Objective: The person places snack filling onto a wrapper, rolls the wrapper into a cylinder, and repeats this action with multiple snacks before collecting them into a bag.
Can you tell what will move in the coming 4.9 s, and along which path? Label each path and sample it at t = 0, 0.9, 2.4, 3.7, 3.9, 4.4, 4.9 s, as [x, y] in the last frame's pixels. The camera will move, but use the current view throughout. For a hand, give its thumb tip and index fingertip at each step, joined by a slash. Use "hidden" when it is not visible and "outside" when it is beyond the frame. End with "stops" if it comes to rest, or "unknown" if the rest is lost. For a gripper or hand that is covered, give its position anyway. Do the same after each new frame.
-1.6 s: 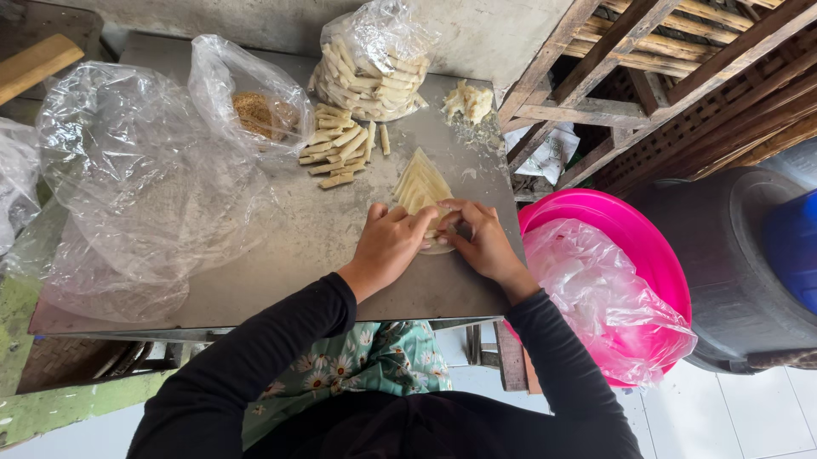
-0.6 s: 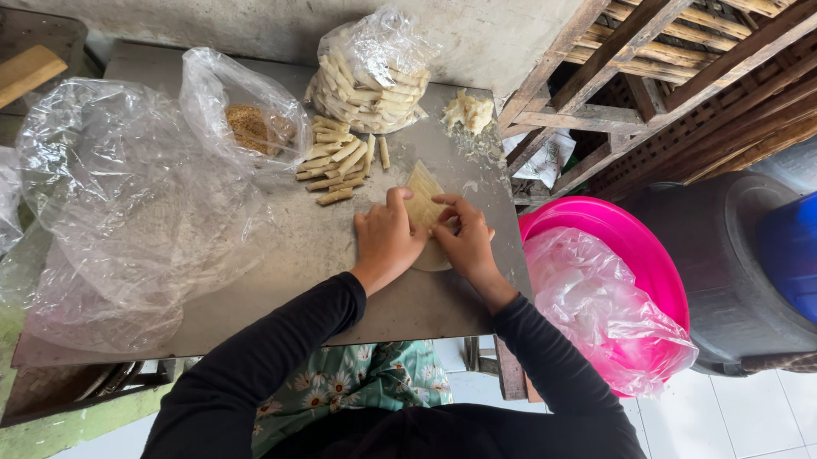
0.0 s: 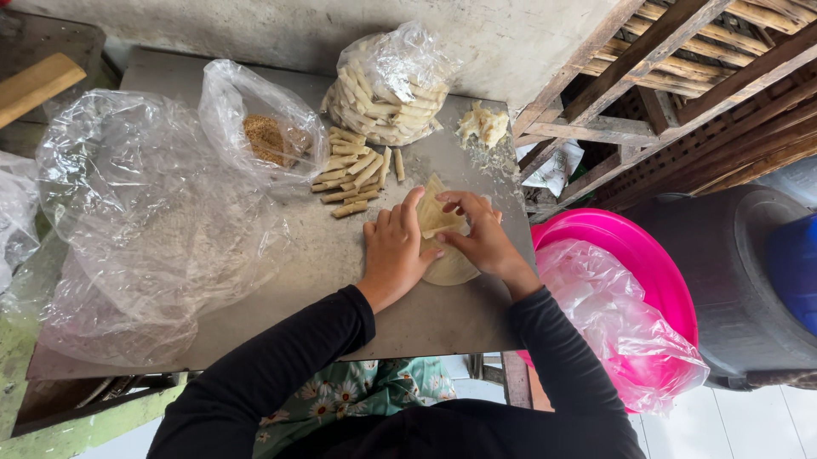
small metal spoon: [291, 152] [291, 152] [331, 151] [460, 282] [462, 281] [437, 239] [313, 149]
thin pale snack wrapper: [439, 227] [410, 156] hidden hidden hidden hidden hidden
left hand: [440, 256]/[418, 188] [431, 243]/[429, 211] [429, 261]/[424, 223] [416, 270]/[417, 226] [417, 268]/[417, 230] [424, 266]/[430, 230] [419, 261]/[430, 232]
right hand: [439, 241]/[441, 201] [422, 163]/[422, 142] [369, 164]/[364, 156] [498, 313]/[484, 289] [502, 318]/[490, 293] [444, 228]/[446, 221] [327, 155]/[334, 139]

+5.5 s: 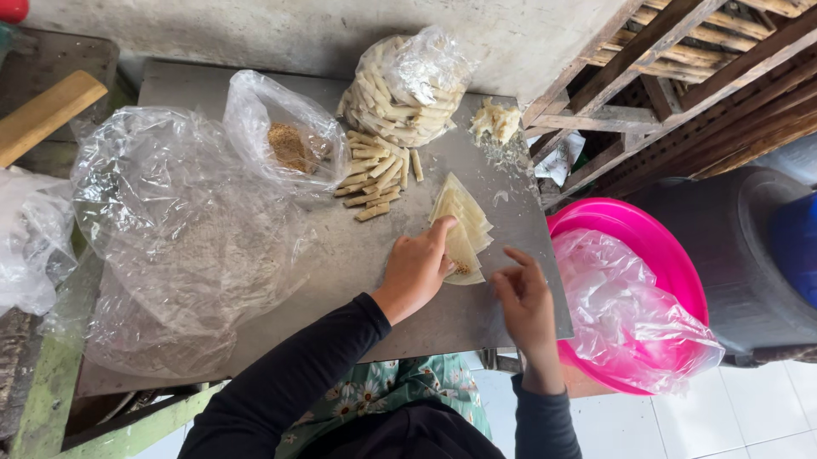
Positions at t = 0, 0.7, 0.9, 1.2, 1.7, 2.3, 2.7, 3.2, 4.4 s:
right hand: [500, 276]/[508, 249] [585, 330]/[571, 346] [584, 324]/[573, 355] [592, 351]/[559, 346] [547, 353]/[544, 336] [485, 286]/[490, 266] [474, 271]/[475, 257] [462, 274]/[460, 266] [454, 265]/[469, 258]

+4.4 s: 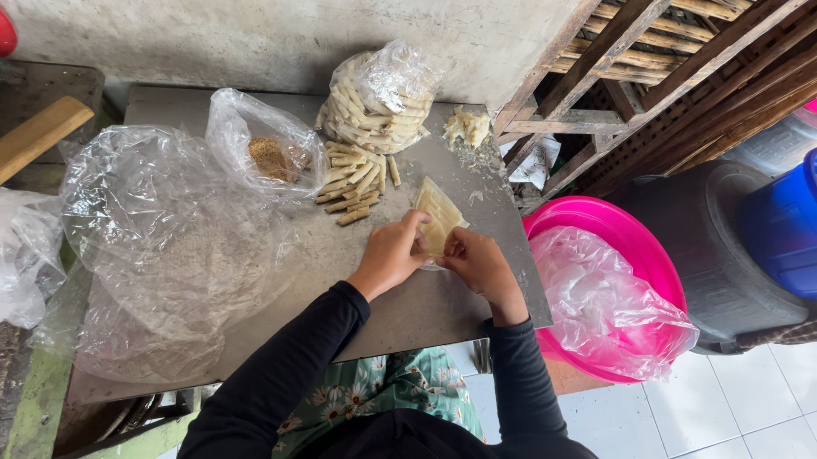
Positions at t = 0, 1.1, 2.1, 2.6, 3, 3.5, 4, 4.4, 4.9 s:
thin pale snack wrapper: [435, 242] [439, 242] [438, 232] [436, 235] [432, 236] [432, 230] [413, 223] [397, 217] [397, 217]
left hand: [431, 258]/[427, 223] [424, 247]/[440, 225] [427, 241]/[423, 211] [430, 243]/[431, 223] [425, 247]/[431, 223] [423, 235]/[424, 214] [383, 195]/[371, 170] [425, 250]/[407, 213] [413, 241]/[404, 250]
right hand: [437, 261]/[450, 253] [443, 262]/[443, 254] [439, 240]/[446, 237] [440, 245]/[443, 240] [438, 247]/[437, 238] [434, 238]/[440, 234] [456, 222]/[459, 218] [451, 209]/[453, 201] [298, 172]/[299, 159]

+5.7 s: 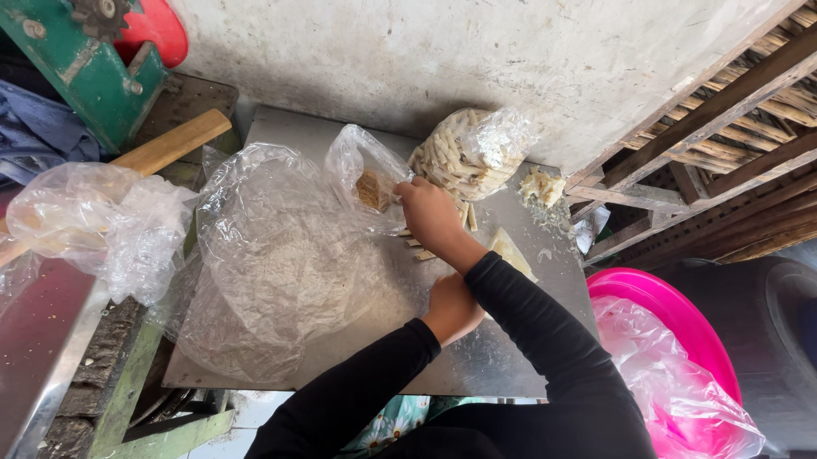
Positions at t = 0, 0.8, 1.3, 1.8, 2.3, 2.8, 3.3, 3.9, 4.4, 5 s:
small metal spoon: [388, 195] [393, 200] [500, 258] [515, 320] [514, 321] [515, 282] [405, 201] [395, 211] stops
left hand: [483, 290]/[474, 297] [477, 297]/[469, 261] [482, 300]/[476, 260] [479, 302]/[476, 263] [477, 300]/[476, 262] [475, 287]/[476, 260] [480, 296]/[472, 281] [498, 309]/[486, 265] [494, 309]/[484, 264] [485, 318]/[504, 272]
right hand: [405, 200]/[399, 193] [419, 215]/[412, 210] [530, 273]/[519, 265] [544, 339]/[536, 327] [558, 352]/[537, 325] [537, 294]/[539, 287] [420, 194]/[422, 187] [520, 323]/[526, 316] [515, 315]/[517, 309] [501, 316]/[500, 308]

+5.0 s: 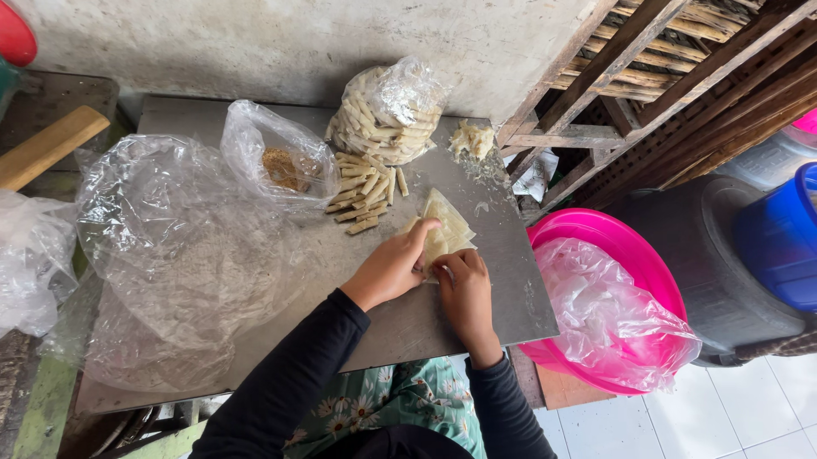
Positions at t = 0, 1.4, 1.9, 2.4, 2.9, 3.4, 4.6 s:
left hand: [425, 274]/[437, 225] [431, 266]/[442, 234] [432, 254]/[435, 228] [426, 253]/[436, 231] [424, 243]/[438, 229] stops
right hand: [440, 270]/[439, 262] [441, 268]/[447, 259] [441, 257]/[445, 254] [444, 262]/[444, 252] [441, 251]/[442, 245] stops

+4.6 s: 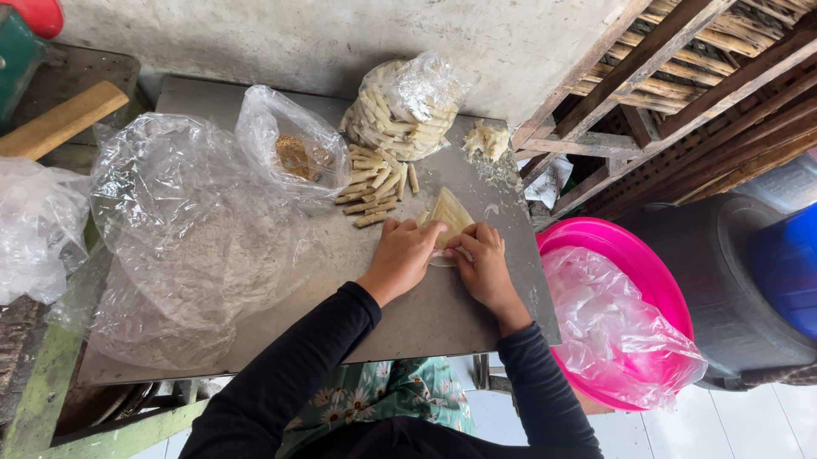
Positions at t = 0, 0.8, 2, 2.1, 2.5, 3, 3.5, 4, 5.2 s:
small metal spoon: [319, 166] [319, 166] [304, 153] [305, 153] [304, 152] [424, 205] [457, 263] [452, 263] [315, 164]
thin pale snack wrapper: [443, 244] [438, 225] hidden hidden hidden hidden hidden hidden hidden
left hand: [436, 248]/[444, 228] [432, 233]/[433, 213] [425, 243]/[416, 256] [426, 243]/[416, 255] [425, 245]/[419, 252] [417, 250]/[418, 219] [414, 259]/[410, 220] [412, 260]/[411, 220] [409, 249]/[412, 213]
right hand: [451, 255]/[450, 247] [455, 229]/[461, 227] [326, 152]/[322, 150] [318, 157]/[319, 155] [330, 163]/[329, 158] [452, 218]/[449, 211] [485, 275]/[480, 267] [490, 280]/[476, 266] [358, 144]/[361, 141]

